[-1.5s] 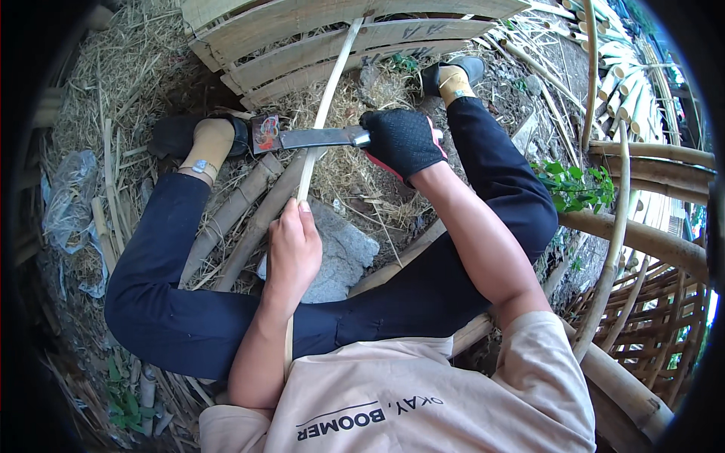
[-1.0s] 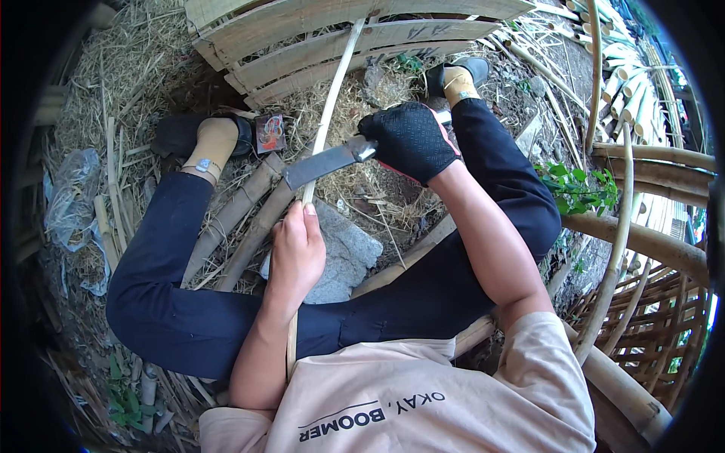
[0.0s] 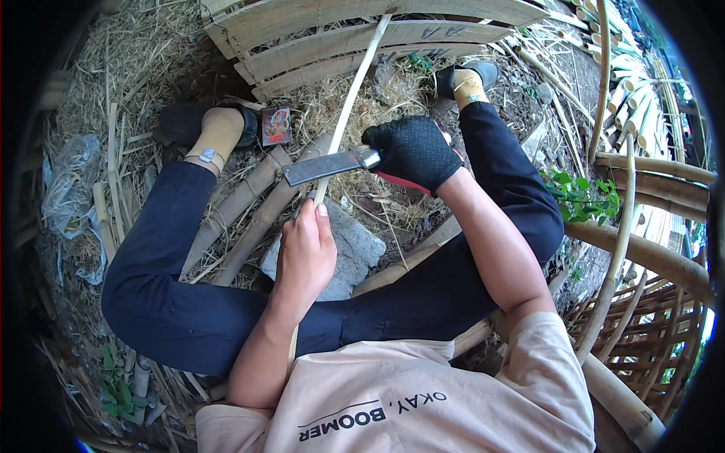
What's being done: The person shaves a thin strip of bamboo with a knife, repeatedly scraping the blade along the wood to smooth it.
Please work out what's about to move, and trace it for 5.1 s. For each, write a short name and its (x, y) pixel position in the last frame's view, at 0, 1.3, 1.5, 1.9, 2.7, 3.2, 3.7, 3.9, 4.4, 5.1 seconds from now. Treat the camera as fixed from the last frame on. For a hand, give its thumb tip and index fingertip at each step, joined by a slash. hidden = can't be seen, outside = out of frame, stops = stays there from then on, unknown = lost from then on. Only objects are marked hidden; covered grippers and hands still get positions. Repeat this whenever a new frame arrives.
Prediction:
broad-bladed knife: (344, 162) (348, 151) (349, 146) (352, 136) (351, 144) (359, 124) (360, 137) (356, 140) (346, 159) (365, 129)
right hand: (373, 159)/(375, 149) (373, 153)/(377, 147) (373, 148)/(379, 144) (376, 145)/(381, 142) (387, 136)/(387, 134) (393, 132)/(391, 129) (390, 137)/(392, 132) (381, 147)/(384, 139) (377, 159)/(380, 152) (391, 140)/(393, 133)

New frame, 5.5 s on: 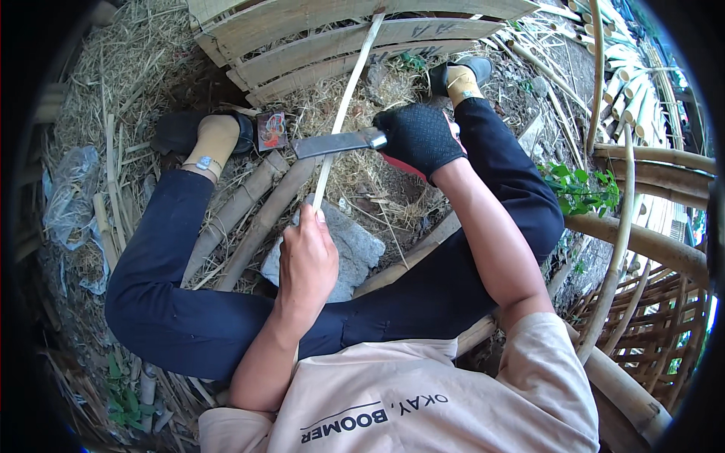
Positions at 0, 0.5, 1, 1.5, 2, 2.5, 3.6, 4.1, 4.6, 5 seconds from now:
broad-bladed knife: (353, 140) (367, 113) (373, 106) (364, 138) (384, 98) (367, 134) (350, 139) (345, 151) (347, 150) (360, 141)
right hand: (383, 140)/(386, 134) (390, 130)/(390, 124) (390, 127)/(391, 121) (391, 126)/(392, 120) (399, 120)/(400, 112) (394, 133)/(398, 122) (376, 148)/(379, 144) (369, 155)/(377, 148) (375, 153)/(377, 148) (384, 144)/(388, 138)

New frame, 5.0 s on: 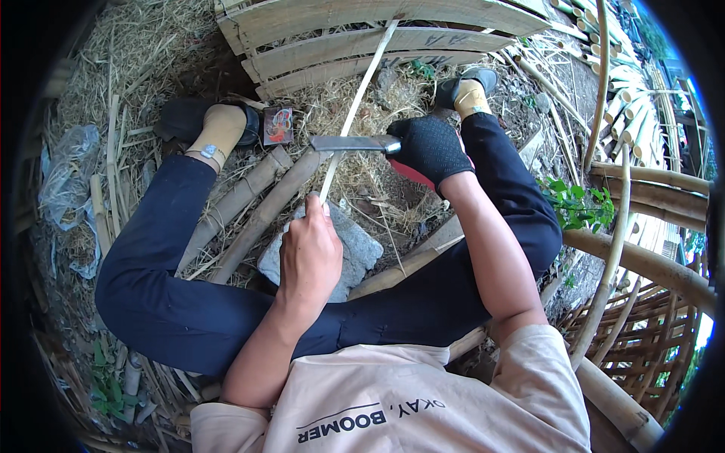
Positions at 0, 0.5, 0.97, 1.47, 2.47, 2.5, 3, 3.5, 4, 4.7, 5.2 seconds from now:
broad-bladed knife: (368, 143) (363, 152) (370, 160) (367, 158) (371, 128) (376, 119) (357, 160) (362, 142) (371, 127) (376, 139) (378, 116)
right hand: (392, 147)/(395, 142) (386, 156)/(389, 150) (399, 165)/(400, 151) (394, 163)/(402, 149) (392, 153)/(396, 145) (393, 145)/(399, 139) (393, 157)/(392, 149) (396, 159)/(394, 152) (397, 148)/(397, 140) stops

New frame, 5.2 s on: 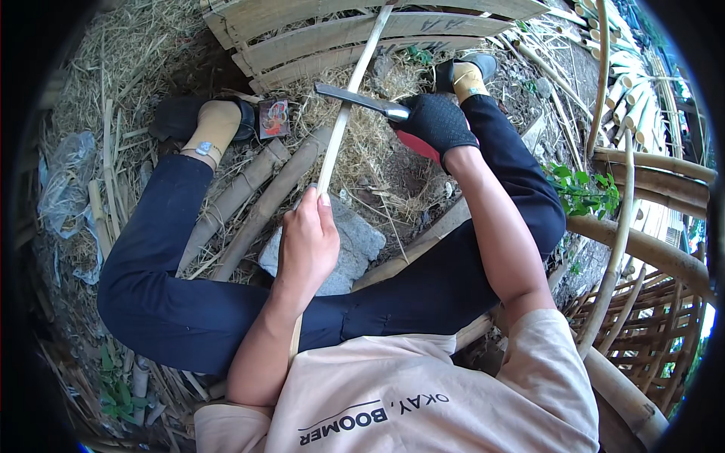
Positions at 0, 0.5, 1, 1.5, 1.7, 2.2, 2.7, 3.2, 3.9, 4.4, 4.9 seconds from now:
broad-bladed knife: (374, 104) (358, 153) (354, 141) (344, 151) (344, 152) (365, 115) (357, 140) (364, 129) (350, 136) (376, 103) (360, 123)
right hand: (394, 130)/(397, 123) (388, 153)/(394, 143) (386, 151)/(386, 144) (379, 154)/(377, 148) (386, 151)/(386, 147) (393, 138)/(392, 132) (388, 141)/(394, 133) (393, 143)/(393, 137) (391, 144)/(390, 140) (398, 129)/(398, 124) (396, 130)/(398, 123)

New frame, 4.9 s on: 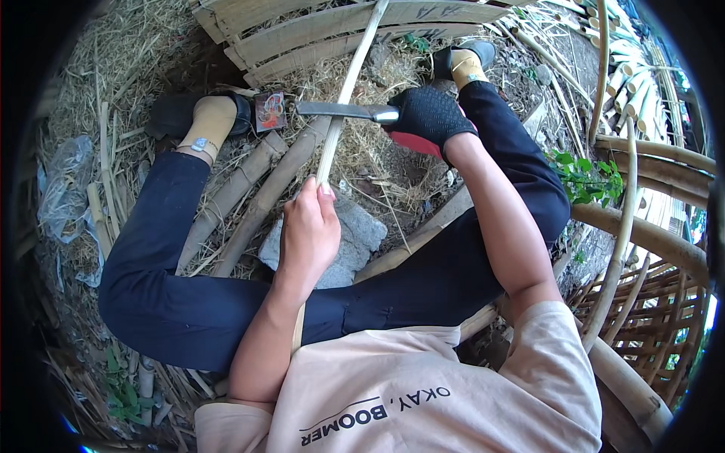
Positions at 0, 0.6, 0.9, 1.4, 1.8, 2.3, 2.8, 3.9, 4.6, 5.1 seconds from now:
broad-bladed knife: (361, 112) (357, 117) (361, 110) (382, 85) (373, 90) (381, 85) (389, 76) (344, 157) (349, 139) (361, 112)
right hand: (397, 118)/(400, 111) (390, 124)/(392, 117) (391, 125)/(393, 114) (397, 112)/(400, 105) (397, 115)/(401, 104) (398, 110)/(400, 101) (412, 100)/(413, 94) (392, 155)/(391, 150) (390, 142)/(390, 136) (390, 136)/(392, 129)

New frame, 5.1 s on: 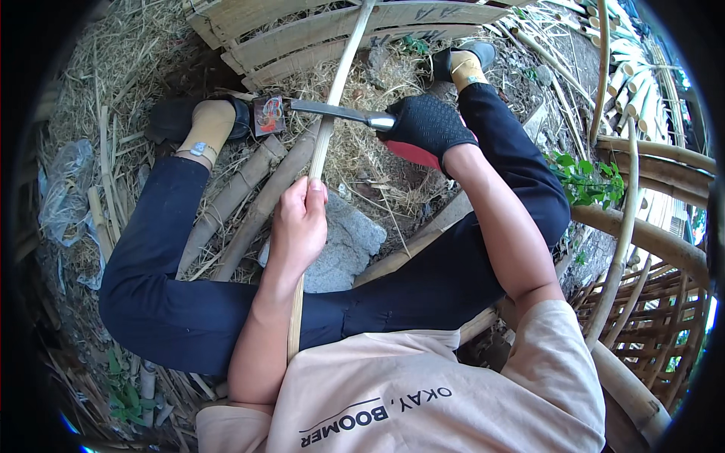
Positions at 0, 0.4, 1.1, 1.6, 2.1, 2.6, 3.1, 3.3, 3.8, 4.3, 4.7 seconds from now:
broad-bladed knife: (357, 116) (355, 128) (353, 126) (346, 131) (364, 108) (344, 124) (335, 149) (340, 140) (331, 142) (349, 111) (330, 154)
thin pale bamboo strip: (316, 172) (314, 176) (312, 176) (310, 175) (315, 173) (311, 177) (314, 176) (304, 175) stops
left hand: (314, 183)/(319, 205) (315, 185)/(319, 206) (312, 185)/(317, 205) (313, 186)/(317, 206) (316, 184)/(319, 203) (313, 187)/(316, 206) (316, 186)/(318, 202) (307, 186)/(309, 199) (302, 184)/(301, 190) (304, 186)/(304, 192) (304, 188)/(305, 195)
right hand: (386, 139)/(388, 132) (388, 139)/(391, 133) (385, 137)/(387, 132) (381, 140)/(383, 132) (387, 130)/(390, 122) (379, 133)/(381, 126) (372, 151)/(375, 141) (376, 150)/(377, 140) (366, 149)/(365, 140) (370, 129)/(376, 121) (362, 155)/(366, 145)

